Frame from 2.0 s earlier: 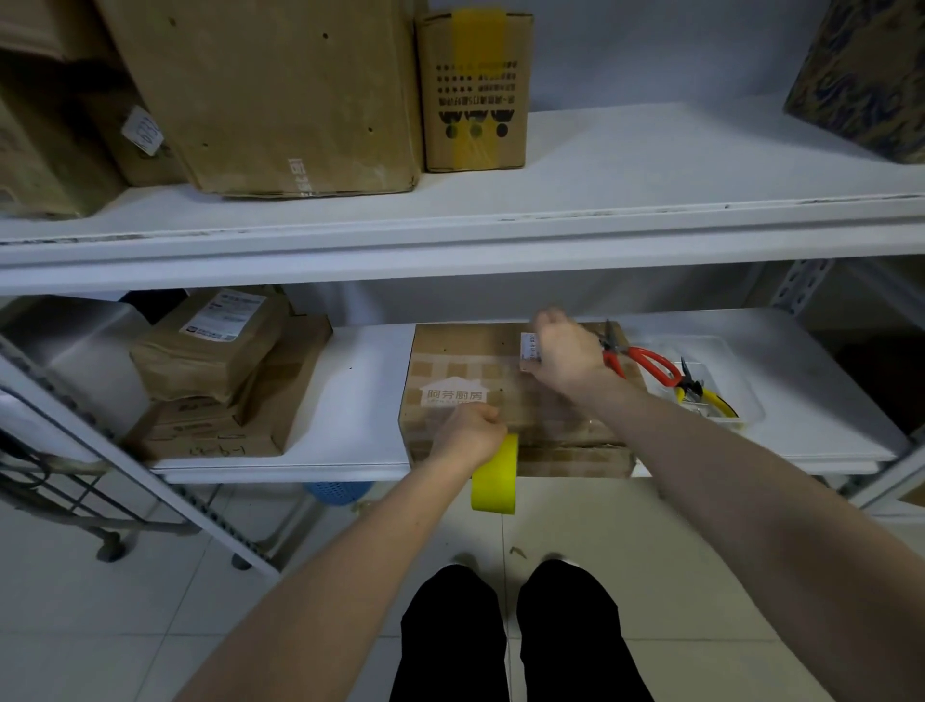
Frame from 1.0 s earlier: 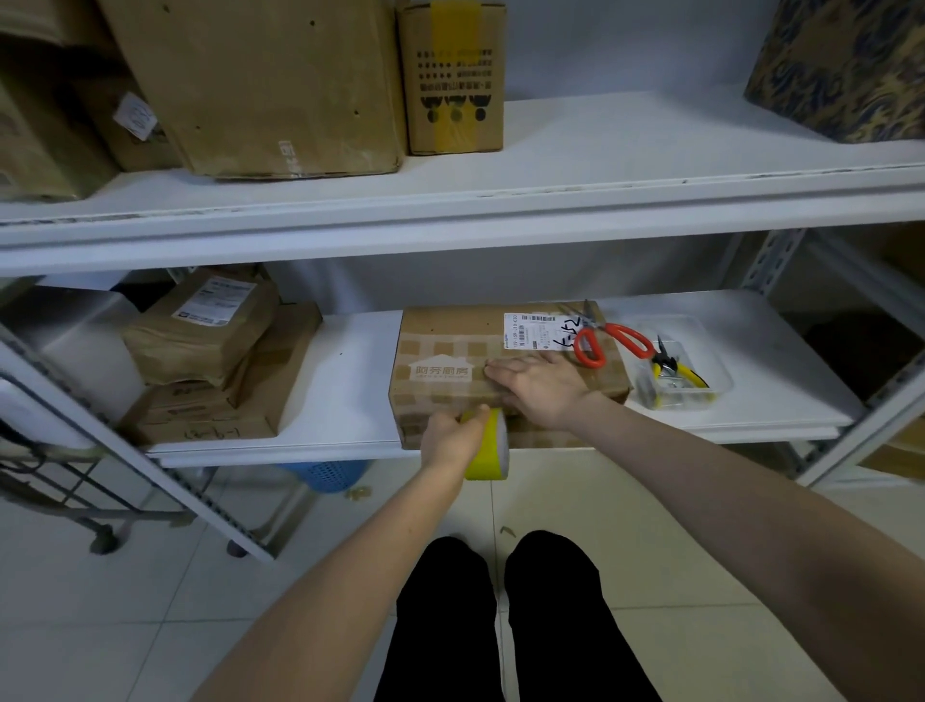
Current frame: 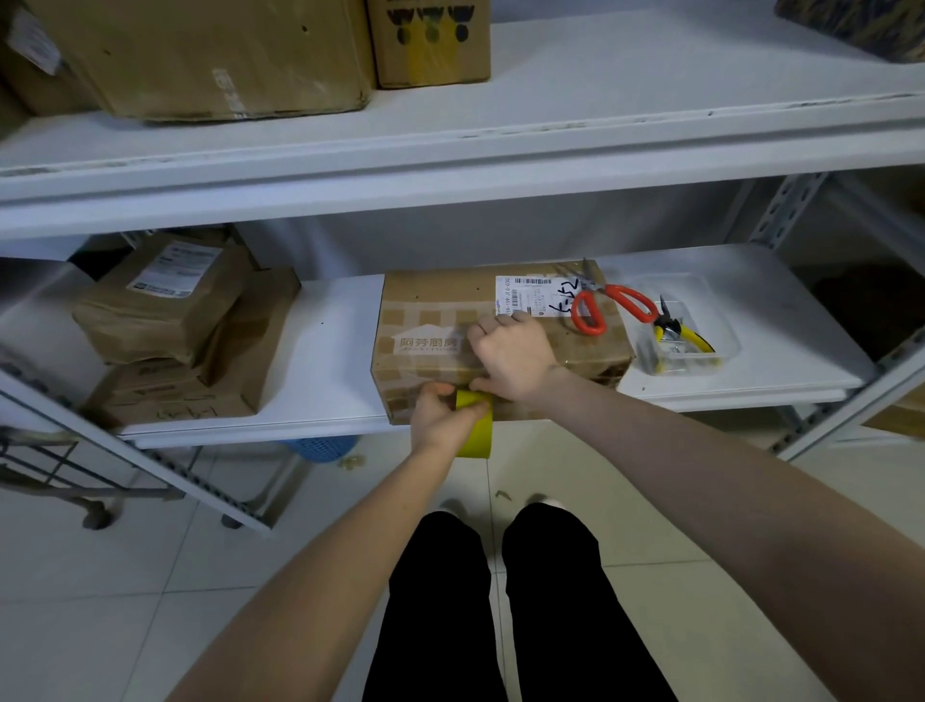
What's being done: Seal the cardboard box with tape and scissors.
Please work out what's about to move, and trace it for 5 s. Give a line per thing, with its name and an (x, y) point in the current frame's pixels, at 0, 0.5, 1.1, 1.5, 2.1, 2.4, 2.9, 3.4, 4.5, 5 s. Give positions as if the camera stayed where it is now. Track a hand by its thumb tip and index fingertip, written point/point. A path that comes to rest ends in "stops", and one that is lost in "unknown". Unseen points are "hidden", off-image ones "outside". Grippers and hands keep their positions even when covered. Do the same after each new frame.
yellow tape roll: (474, 427) (472, 429) (474, 429) (472, 429) (473, 457) (473, 463) (469, 465) (460, 463) (420, 462) (403, 439)
red-handled scissors: (604, 300) (604, 300) (591, 305) (575, 286) (485, 341) (479, 344) (560, 413) (521, 405) (597, 321) (532, 243)
left hand: (496, 402)/(463, 395) (467, 387)/(466, 398) (482, 395)/(471, 394) (477, 390)/(468, 391) (489, 413)/(480, 412) (474, 420)/(476, 414) (479, 415)/(474, 418) (476, 418)/(471, 419) (448, 410)/(442, 416) (430, 384)/(425, 389)
right hand: (474, 384)/(483, 339) (504, 324)/(511, 314) (586, 303)/(638, 287) (556, 310)/(595, 314) (481, 348)/(509, 329) (475, 355)/(503, 329) (523, 422)/(566, 430) (491, 416)/(530, 409) (524, 318)/(533, 296) (502, 390)/(476, 365)

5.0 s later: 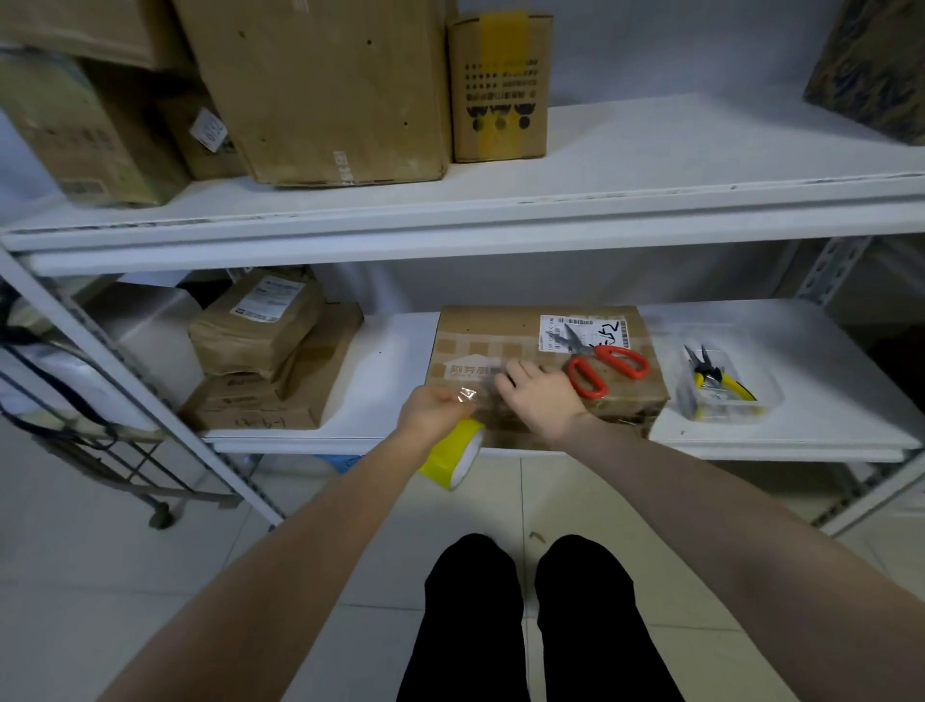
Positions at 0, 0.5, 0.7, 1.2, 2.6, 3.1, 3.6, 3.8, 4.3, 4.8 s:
taped cardboard box with handwritten white label: (545, 373) (567, 372) (572, 371) (570, 370) (570, 364) (570, 364) (570, 364) (570, 364) (574, 364) (563, 354)
yellow tape roll: (452, 453) (458, 428) (469, 431) (488, 435) (475, 392) (479, 390) (483, 394) (483, 394) (493, 415) (514, 408)
left hand: (478, 408)/(473, 412) (483, 380)/(477, 378) (492, 380)/(485, 379) (514, 385)/(507, 383) (500, 351)/(474, 366) (511, 371)/(493, 361) (528, 383)/(564, 379) (527, 390)/(564, 382) (513, 388)/(536, 380) (519, 390)/(523, 376)
right hand: (542, 421)/(519, 396) (617, 375)/(602, 377) (542, 392)/(554, 386) (630, 407)/(590, 374) (589, 338)/(593, 354) (588, 363)/(592, 380) (586, 361)/(597, 354) (584, 365)/(600, 352) (559, 408)/(581, 366) (553, 384)/(557, 380)

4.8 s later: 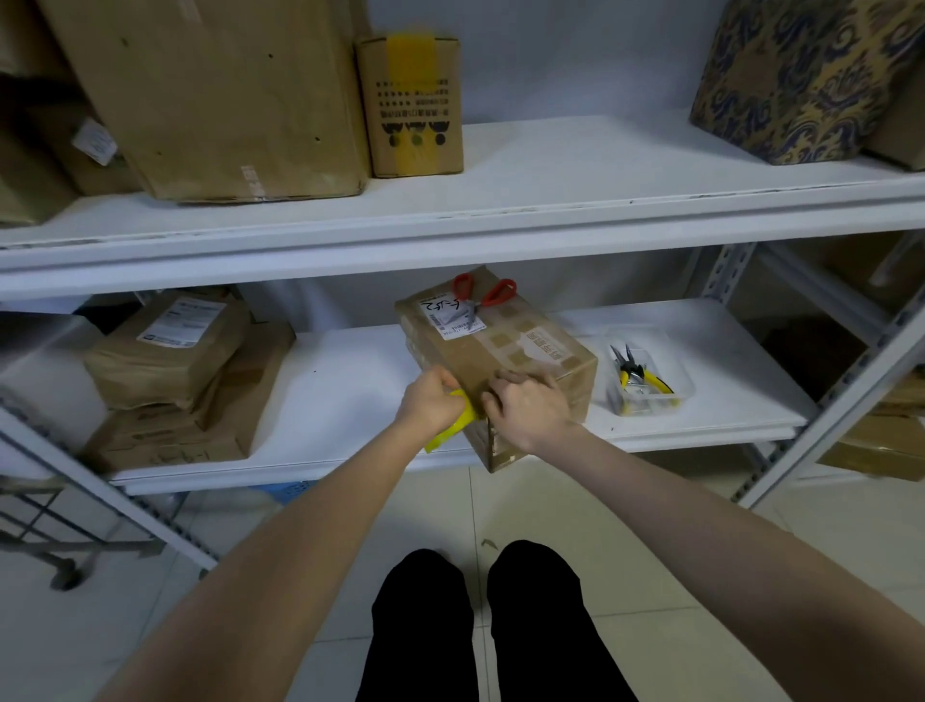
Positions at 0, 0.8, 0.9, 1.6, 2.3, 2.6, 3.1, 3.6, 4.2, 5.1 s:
yellow tape roll: (449, 420) (448, 456) (449, 453) (443, 451) (449, 457) (448, 463) (436, 472) (431, 472) (422, 471) (400, 444)
red-handled scissors: (477, 297) (477, 297) (477, 297) (467, 303) (489, 336) (518, 407) (496, 462) (487, 465) (483, 452) (511, 362)
left hand: (454, 401)/(458, 387) (460, 425)/(463, 424) (467, 418)/(466, 418) (462, 420)/(465, 421) (466, 425)/(463, 420) (458, 429)/(461, 424) (441, 433)/(442, 431) (439, 436)/(440, 433) (450, 432)/(429, 431) (403, 400)/(406, 400)
right hand: (487, 392)/(492, 388) (472, 350)/(498, 355) (495, 329)/(496, 327) (483, 339)/(493, 337) (484, 360)/(513, 349) (488, 399)/(526, 440) (463, 433)/(500, 486) (450, 433)/(480, 489) (445, 440)/(477, 463) (508, 359)/(531, 368)

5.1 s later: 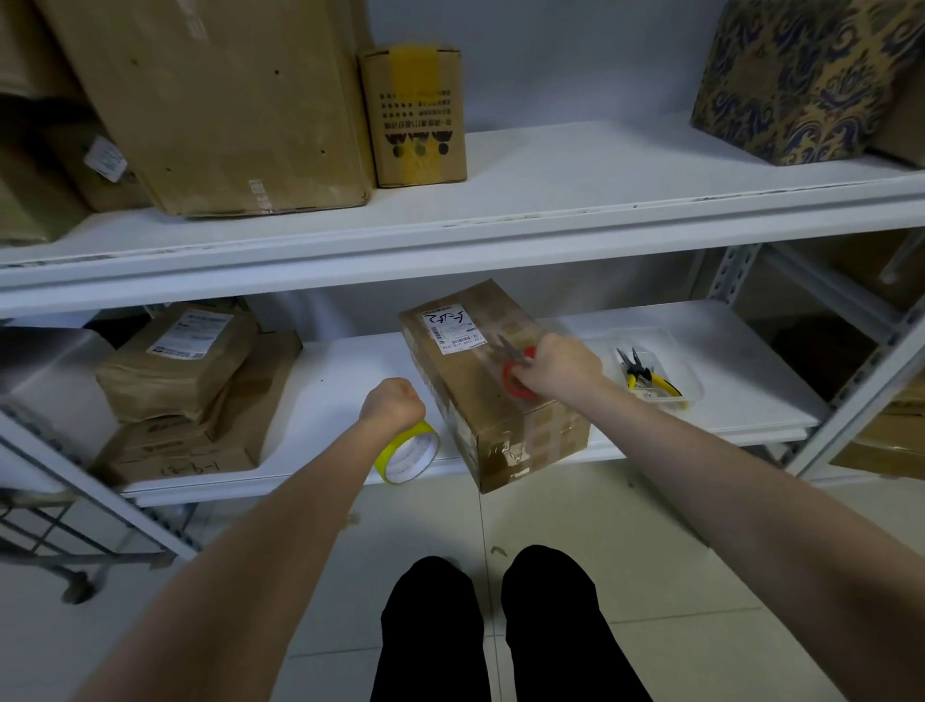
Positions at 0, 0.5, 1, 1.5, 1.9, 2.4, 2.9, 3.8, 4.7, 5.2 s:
yellow tape roll: (408, 452) (407, 444) (409, 445) (441, 431) (454, 426) (481, 396) (477, 406) (483, 420) (488, 428) (490, 425)
red-handled scissors: (517, 368) (556, 338) stops
left hand: (410, 407)/(413, 407) (411, 403)/(415, 403) (413, 403)/(420, 402) (445, 395)/(450, 391) (457, 384)/(461, 381) (480, 372)/(467, 351) (493, 369)/(476, 371) (492, 389)/(481, 388) (490, 391)/(501, 399) (498, 400)/(488, 392)
right hand: (514, 364)/(538, 373) (473, 421)/(451, 394) (555, 397)/(530, 376) (502, 391)/(500, 362) (488, 364)/(492, 370) (497, 357)/(508, 377) (497, 350)/(506, 364) (504, 358)/(511, 364) (506, 380)/(484, 365) (516, 387)/(509, 388)

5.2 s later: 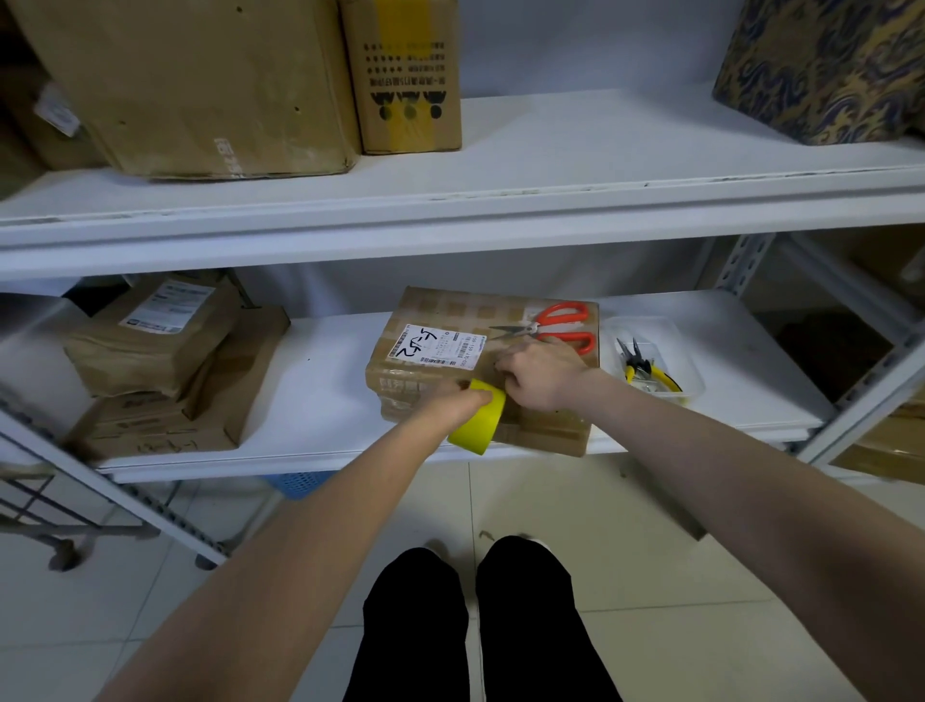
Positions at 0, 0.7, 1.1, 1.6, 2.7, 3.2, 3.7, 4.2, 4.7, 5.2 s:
yellow tape roll: (478, 417) (465, 480) (472, 464) (463, 467) (447, 475) (420, 463) (403, 450) (402, 426) (404, 416) (429, 374)
red-handled scissors: (554, 329) (554, 329) (554, 329) (542, 331) (519, 442) (514, 436) (536, 404) (517, 341) (510, 241) (522, 164)
left hand: (488, 391)/(479, 382) (474, 426)/(460, 438) (480, 425)/(472, 434) (473, 429)/(469, 431) (454, 437)/(442, 429) (432, 418)/(434, 412) (416, 400)/(418, 398) (412, 372)/(411, 367) (414, 362)/(416, 371) (439, 320)/(439, 326)
right hand: (508, 377)/(502, 377) (501, 389)/(501, 381) (481, 390)/(497, 355) (543, 342)/(558, 334) (481, 423)/(525, 460) (472, 427)/(511, 453) (506, 411)/(546, 423) (502, 365)/(546, 338) (503, 256)/(549, 256) (527, 158)/(567, 143)

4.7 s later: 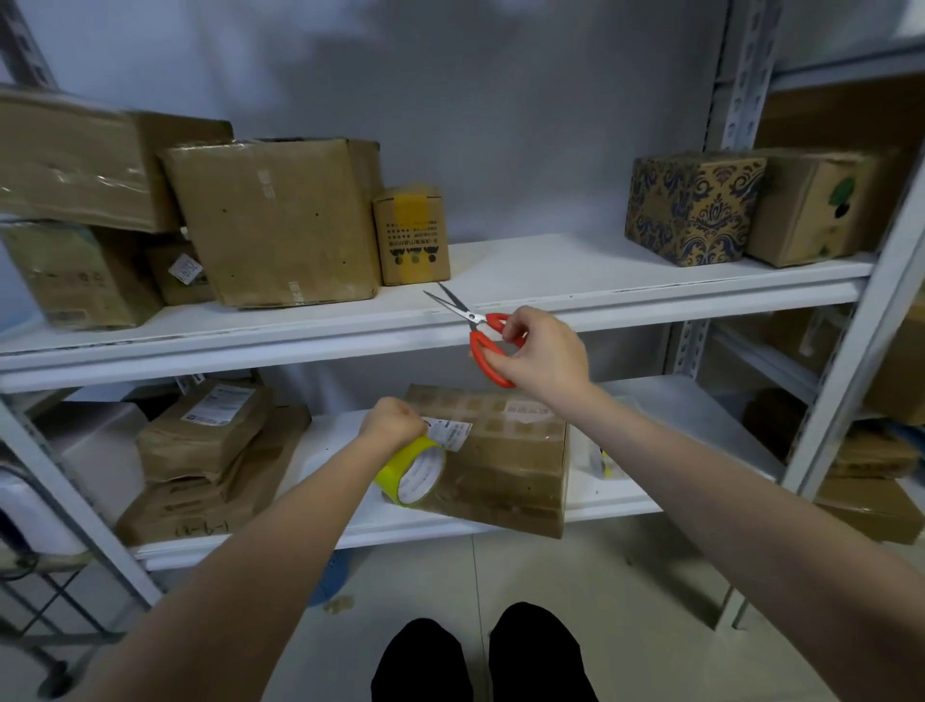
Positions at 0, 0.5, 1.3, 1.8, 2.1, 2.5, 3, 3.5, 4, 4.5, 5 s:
yellow tape roll: (412, 470) (430, 434) (419, 462) (400, 502) (388, 493) (339, 470) (300, 488) (304, 481) (308, 475) (259, 487) (278, 479)
red-handled scissors: (486, 336) (492, 285) (516, 289) stops
left hand: (419, 428)/(420, 433) (437, 394)/(437, 398) (440, 425)/(436, 424) (412, 468)/(416, 461) (396, 462)/(398, 457) (337, 447)/(321, 434) (302, 451)/(296, 471) (314, 476)/(307, 478) (312, 476)/(308, 468) (307, 463)/(313, 447) (410, 386)/(428, 382)
right hand: (476, 343)/(506, 342) (487, 284)/(513, 274) (452, 374)/(449, 376) (466, 483)/(471, 434) (419, 437)/(422, 440) (350, 434)/(355, 443) (323, 422)/(334, 423) (344, 480)/(345, 483) (345, 480)/(342, 479) (345, 449)/(335, 448) (451, 305)/(449, 283)

